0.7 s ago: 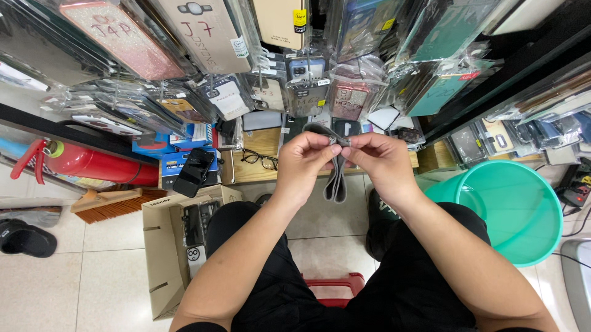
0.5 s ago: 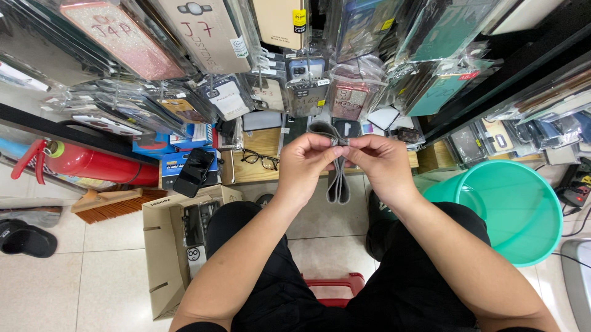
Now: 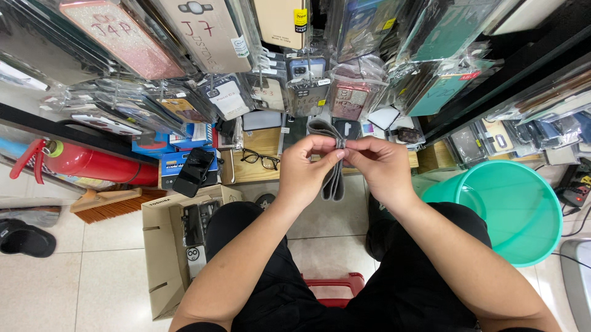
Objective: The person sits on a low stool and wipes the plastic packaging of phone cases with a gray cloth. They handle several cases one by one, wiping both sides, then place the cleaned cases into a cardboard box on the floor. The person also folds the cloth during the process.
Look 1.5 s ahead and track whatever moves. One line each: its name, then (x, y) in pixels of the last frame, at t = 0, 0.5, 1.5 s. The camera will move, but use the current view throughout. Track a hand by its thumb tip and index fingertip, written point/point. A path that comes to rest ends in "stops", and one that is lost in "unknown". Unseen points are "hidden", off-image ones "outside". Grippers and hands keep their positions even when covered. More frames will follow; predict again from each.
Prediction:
gray cloth: (334, 164) (334, 152) (343, 160)
left hand: (345, 152)/(335, 142) (336, 161)/(329, 148) (304, 154)/(310, 139)
right hand: (346, 152)/(345, 145) (347, 159)/(343, 152) (365, 145)/(375, 123)

